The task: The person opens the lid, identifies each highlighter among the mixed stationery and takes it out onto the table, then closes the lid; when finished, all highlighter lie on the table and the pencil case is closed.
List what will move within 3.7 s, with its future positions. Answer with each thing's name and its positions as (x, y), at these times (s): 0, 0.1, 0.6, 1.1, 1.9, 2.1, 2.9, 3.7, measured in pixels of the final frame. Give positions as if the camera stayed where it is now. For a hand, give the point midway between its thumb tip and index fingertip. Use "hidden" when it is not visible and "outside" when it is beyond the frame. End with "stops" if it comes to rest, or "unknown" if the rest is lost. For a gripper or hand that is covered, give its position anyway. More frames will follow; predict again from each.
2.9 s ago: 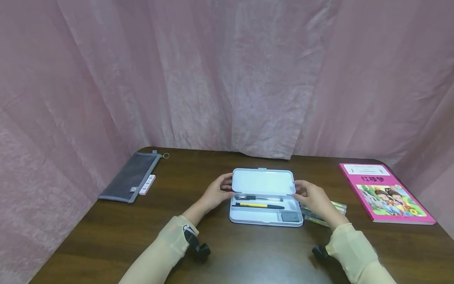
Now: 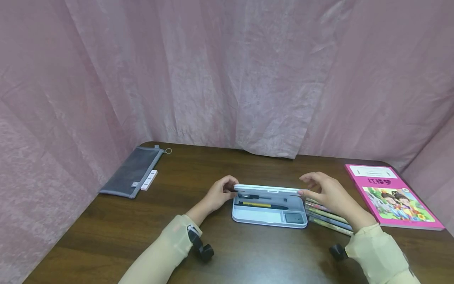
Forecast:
left hand: (236, 190) (236, 190) (235, 190) (239, 198) (251, 201) (250, 202) stops
right hand: (297, 186) (296, 185) (293, 188) (292, 196) (286, 203) (285, 204) stops

